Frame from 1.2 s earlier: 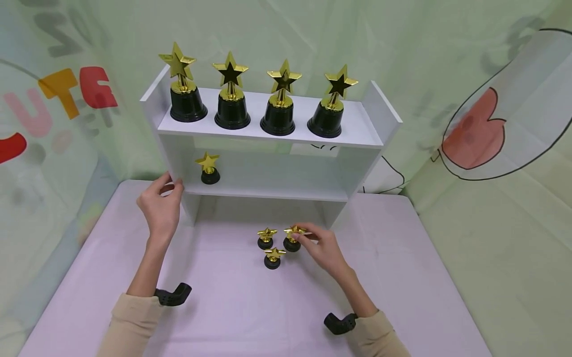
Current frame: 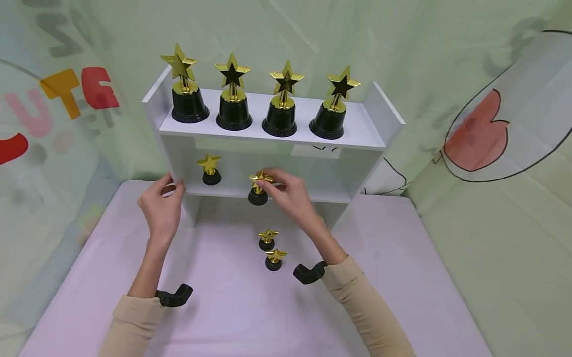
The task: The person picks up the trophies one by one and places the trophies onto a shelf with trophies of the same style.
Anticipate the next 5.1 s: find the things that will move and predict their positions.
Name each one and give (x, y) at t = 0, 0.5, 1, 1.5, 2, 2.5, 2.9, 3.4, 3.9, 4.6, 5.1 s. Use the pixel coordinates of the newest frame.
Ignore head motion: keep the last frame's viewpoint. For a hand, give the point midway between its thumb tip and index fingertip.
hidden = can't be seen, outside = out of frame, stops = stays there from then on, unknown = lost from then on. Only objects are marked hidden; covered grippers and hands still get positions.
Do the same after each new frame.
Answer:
small gold star trophy: (259, 189) (246, 176) stops
right hand: (271, 180) (258, 167) (255, 165) (261, 167) (280, 176) (292, 201) (294, 226) (291, 250) (286, 256) stops

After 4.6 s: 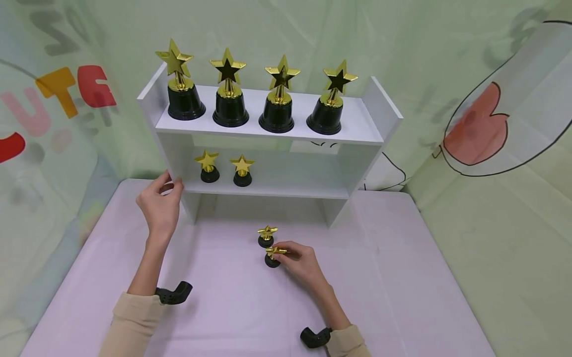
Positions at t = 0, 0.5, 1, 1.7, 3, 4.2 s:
small gold star trophy: (273, 257) (274, 259) (272, 254) (276, 223) (271, 175) (271, 175)
right hand: (287, 253) (287, 253) (285, 248) (291, 218) (284, 166) (307, 178)

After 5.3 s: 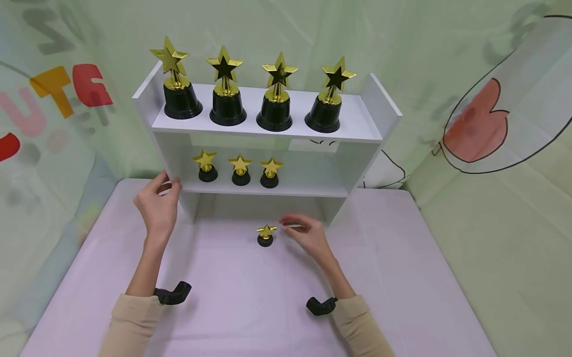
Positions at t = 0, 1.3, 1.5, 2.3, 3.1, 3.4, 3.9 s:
small gold star trophy: (265, 236) (265, 236) (266, 237) (281, 247) (296, 209) (299, 193) (299, 182)
right hand: (295, 224) (278, 231) (279, 232) (294, 241) (313, 202) (315, 185) (314, 173)

